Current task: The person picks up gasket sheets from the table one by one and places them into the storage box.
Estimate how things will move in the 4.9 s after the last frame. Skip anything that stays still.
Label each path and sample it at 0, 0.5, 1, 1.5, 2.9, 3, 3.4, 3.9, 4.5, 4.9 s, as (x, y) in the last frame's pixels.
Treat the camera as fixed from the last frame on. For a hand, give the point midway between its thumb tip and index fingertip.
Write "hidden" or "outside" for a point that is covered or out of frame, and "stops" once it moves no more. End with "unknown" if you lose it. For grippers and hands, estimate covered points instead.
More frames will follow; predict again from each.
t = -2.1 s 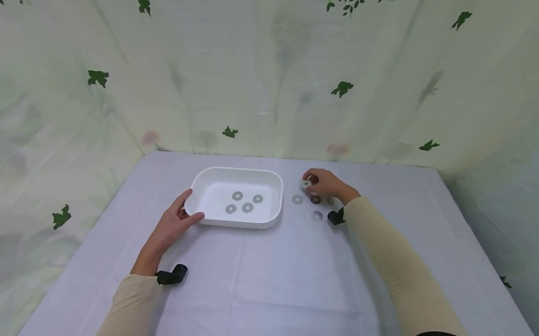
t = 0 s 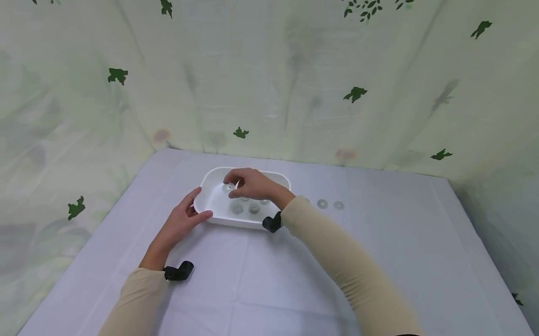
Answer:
round metal gasket: (229, 188) (229, 189) (233, 202) stops
round metal gasket: (339, 204) (339, 204) (339, 204) hidden (340, 205) (341, 205) (341, 203) (340, 204) (340, 199) (332, 194)
right hand: (219, 190) (220, 191) (224, 182) (265, 190) (330, 204) (331, 204) (331, 205) (332, 206) (330, 201) (323, 196)

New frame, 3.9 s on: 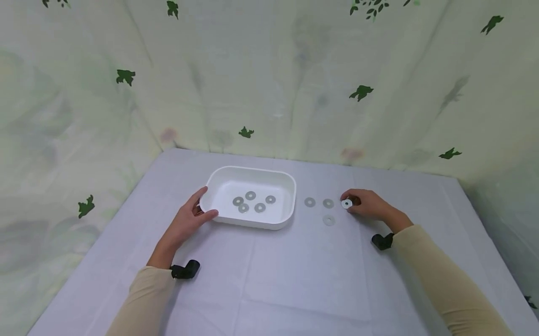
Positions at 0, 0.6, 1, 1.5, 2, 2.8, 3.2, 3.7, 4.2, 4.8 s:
round metal gasket: (346, 203) (345, 199) (338, 193) (320, 188) (302, 189) (271, 179) (257, 178) (236, 181) (231, 184) (231, 198)
right hand: (337, 206) (336, 201) (328, 196) (311, 192) (291, 192) (261, 181) (246, 180) (226, 182) (219, 178) (267, 181)

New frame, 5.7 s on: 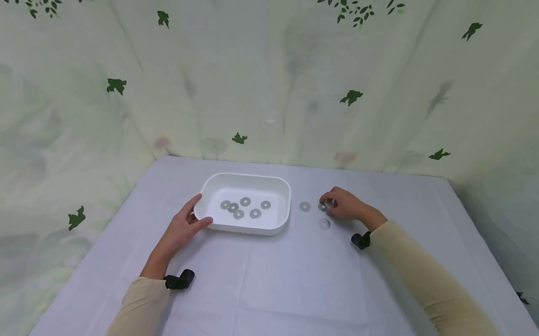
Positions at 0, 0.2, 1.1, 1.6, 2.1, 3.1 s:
round metal gasket: (323, 206) (324, 206) (324, 197) (302, 175) (257, 178) (232, 177)
right hand: (316, 207) (316, 208) (315, 200) (293, 179) (249, 181) (223, 180)

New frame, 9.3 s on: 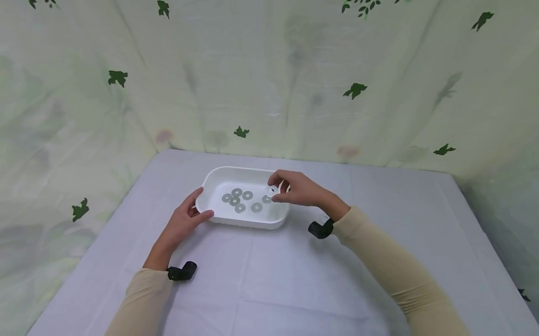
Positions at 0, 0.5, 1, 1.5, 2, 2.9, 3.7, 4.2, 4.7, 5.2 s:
round metal gasket: (273, 190) (272, 195) (275, 217) stops
round metal gasket: (326, 218) (326, 218) (326, 218) (326, 218) (326, 218) (326, 217) (307, 186) (284, 174) (261, 171) (256, 172)
right hand: (263, 193) (263, 198) (285, 195) (328, 212) (322, 217) (317, 219) (297, 189) (273, 175) (252, 172) (247, 173)

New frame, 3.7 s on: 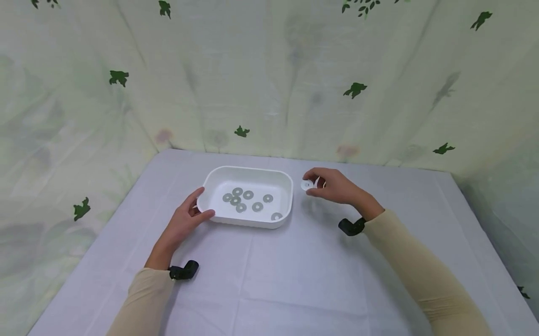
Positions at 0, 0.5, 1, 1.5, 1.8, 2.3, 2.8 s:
round metal gasket: (307, 185) (284, 173) (261, 170) (257, 171) (259, 190) stops
right hand: (297, 188) (274, 175) (252, 171) (248, 172) (247, 172) (274, 177) (340, 231)

